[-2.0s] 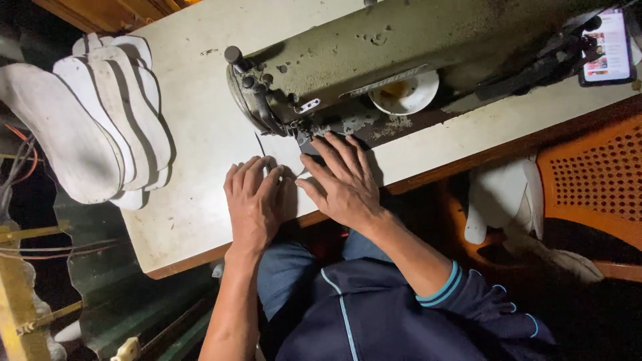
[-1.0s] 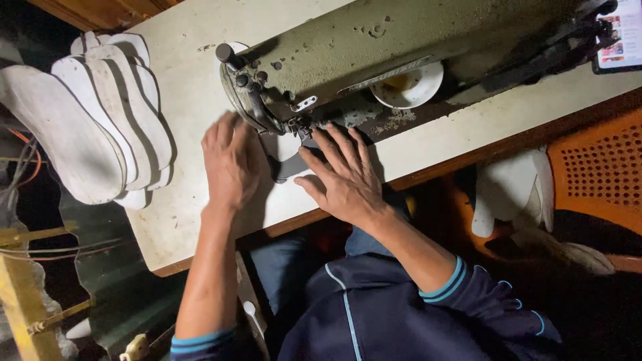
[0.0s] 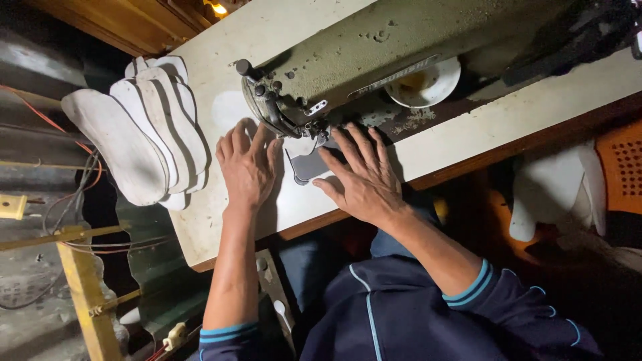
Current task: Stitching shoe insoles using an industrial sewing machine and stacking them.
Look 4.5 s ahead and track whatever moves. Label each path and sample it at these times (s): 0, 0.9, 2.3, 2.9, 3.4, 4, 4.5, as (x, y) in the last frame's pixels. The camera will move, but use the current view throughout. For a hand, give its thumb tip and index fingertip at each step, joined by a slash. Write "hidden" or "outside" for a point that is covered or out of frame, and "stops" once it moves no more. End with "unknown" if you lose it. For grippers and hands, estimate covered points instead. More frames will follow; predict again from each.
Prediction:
white shoe insole: (263, 128) (262, 143) (278, 172) (297, 184) (309, 192) (313, 186) (312, 180)
left hand: (277, 141)/(266, 123) (272, 175)/(262, 155) (286, 215)/(268, 196) (305, 242)/(293, 224) (312, 243)/(311, 233) (338, 243)/(323, 223) (340, 238)/(322, 210)
right hand: (313, 184)/(321, 152) (313, 184)/(321, 154) (315, 185)/(322, 155) (316, 186)/(323, 154) (319, 184)/(321, 158) (325, 176)/(324, 157) (325, 175)/(324, 157)

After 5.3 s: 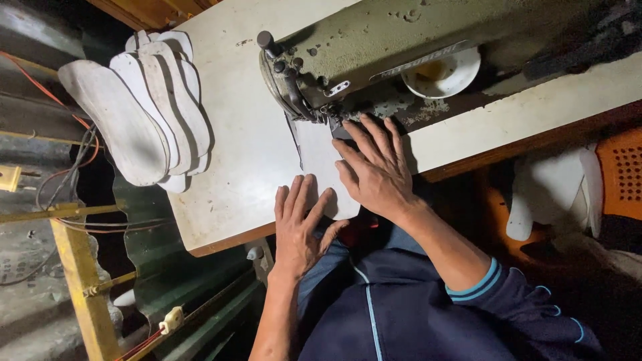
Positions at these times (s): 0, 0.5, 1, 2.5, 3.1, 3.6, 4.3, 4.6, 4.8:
white shoe insole: (319, 158) (317, 154) (317, 150) (313, 142) (313, 135) (317, 137) (316, 135) (314, 134) (309, 130)
left hand: (349, 221)/(332, 190) (350, 216)/(332, 185) (339, 207)/(327, 180) (347, 204)/(327, 168) (345, 199)/(325, 159) (345, 196)/(325, 158) (343, 192)/(325, 157) (342, 190)/(319, 155) (340, 187)/(313, 150)

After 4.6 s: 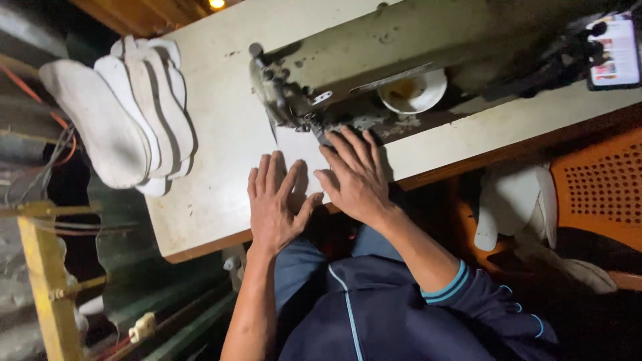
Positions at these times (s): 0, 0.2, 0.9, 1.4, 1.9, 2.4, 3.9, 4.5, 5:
white shoe insole: (296, 141) (292, 138) (294, 146) (293, 142) (289, 138) (289, 137) (285, 131) (282, 129) (281, 122)
left hand: (321, 195)/(300, 161) (319, 193)/(295, 157) (313, 189)/(294, 160) (309, 185)/(293, 159) (306, 181)/(292, 157) (303, 178)/(290, 156) (299, 173)/(287, 153) (298, 173)/(290, 155) (300, 174)/(292, 156)
right hand: (313, 170)/(322, 148) (312, 171)/(320, 148) (312, 176)/(321, 151) (312, 175)/(320, 150) (313, 172)/(317, 148) (313, 170)/(315, 148) (312, 167)/(309, 147) stops

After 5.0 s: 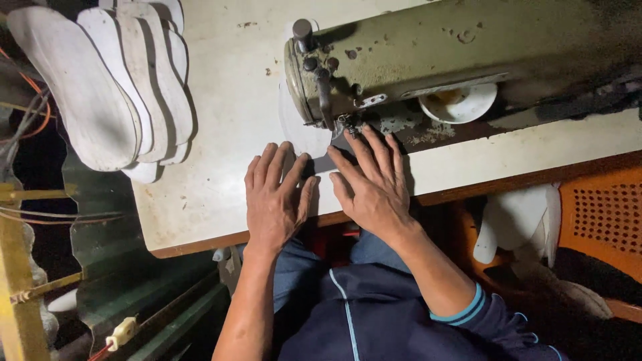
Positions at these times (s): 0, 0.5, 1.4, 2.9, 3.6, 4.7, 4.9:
white shoe insole: (301, 116) (298, 110) (290, 86) (268, 122) (283, 162) (280, 169) (286, 170)
left hand: (315, 178)/(308, 157) (316, 179)/(307, 154) (283, 116)/(287, 87) (285, 154)/(274, 130) (292, 195)/(279, 173) (270, 210)/(259, 190) (277, 216)/(268, 197)

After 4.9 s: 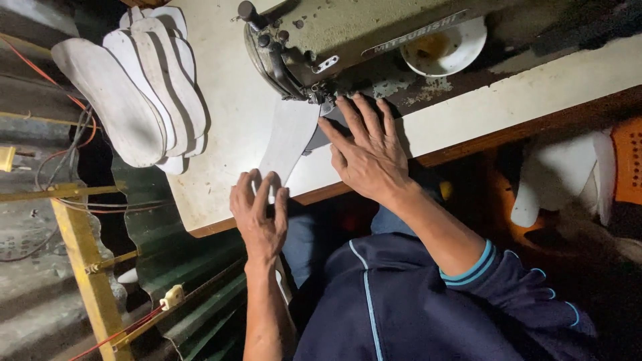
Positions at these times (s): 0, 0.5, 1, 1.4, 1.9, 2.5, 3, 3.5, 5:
white shoe insole: (286, 146) (309, 147) (310, 141) (310, 135) (308, 130) (308, 124) (308, 121) (306, 119) (297, 109)
left hand: (283, 190)/(273, 173) (324, 210)/(313, 191) (319, 199)/(312, 183) (322, 195)/(316, 177) (324, 188)/(320, 170) (328, 180)/(322, 161) (328, 172)/(320, 152) (324, 166)/(317, 145) (313, 155)/(303, 134)
right hand: (334, 147)/(321, 123) (341, 142)/(330, 126) (344, 142)/(331, 128) (345, 141)/(329, 129) (348, 140)/(328, 128) (346, 139)/(329, 125) (345, 136)/(329, 122) (344, 134)/(328, 121) (338, 140)/(327, 128)

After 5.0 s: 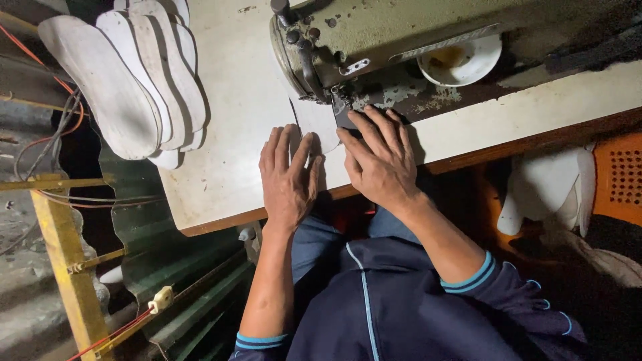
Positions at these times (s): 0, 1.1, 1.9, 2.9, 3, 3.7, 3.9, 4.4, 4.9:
white shoe insole: (309, 110) (307, 84) (301, 75) (293, 68) (291, 68) (275, 79) (273, 85) (277, 112) (302, 153)
left hand: (320, 158)/(311, 136) (307, 148)/(296, 117) (300, 102)/(299, 76) (304, 98)/(298, 69) (303, 99)/(296, 70) (293, 103)/(283, 84) (297, 106)/(279, 84) (299, 138)/(277, 117) (317, 182)/(304, 160)

